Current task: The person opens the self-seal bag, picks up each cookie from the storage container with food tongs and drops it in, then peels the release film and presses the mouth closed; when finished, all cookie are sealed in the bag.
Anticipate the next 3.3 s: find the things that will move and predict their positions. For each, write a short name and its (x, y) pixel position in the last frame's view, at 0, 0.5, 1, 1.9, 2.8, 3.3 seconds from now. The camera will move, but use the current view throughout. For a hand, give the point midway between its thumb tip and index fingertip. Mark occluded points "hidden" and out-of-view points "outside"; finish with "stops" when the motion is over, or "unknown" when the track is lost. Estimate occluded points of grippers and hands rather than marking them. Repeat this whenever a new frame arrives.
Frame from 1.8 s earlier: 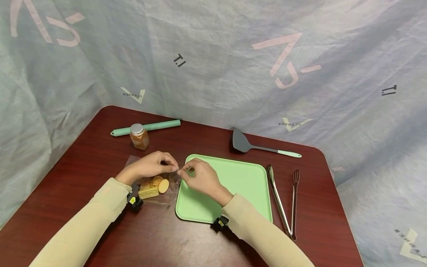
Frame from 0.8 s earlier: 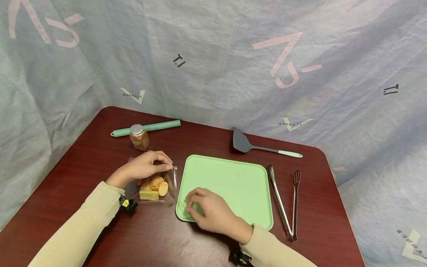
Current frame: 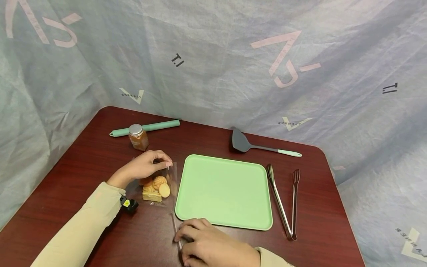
clear self-seal bag of cookies: (154, 184) (154, 182) (155, 181) (155, 180) (158, 167) (177, 142)
thin release film strip: (176, 230) (174, 248) (203, 243) stops
left hand: (173, 164) (174, 163) (173, 163) (171, 161) (161, 143) (159, 123)
right hand: (187, 262) (198, 255) (236, 243) (175, 198) (179, 174) (207, 137)

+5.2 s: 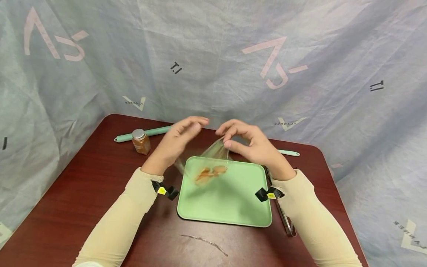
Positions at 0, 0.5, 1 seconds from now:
clear self-seal bag of cookies: (207, 163) (235, 133) (232, 132)
right hand: (227, 145) (251, 113) (253, 111)

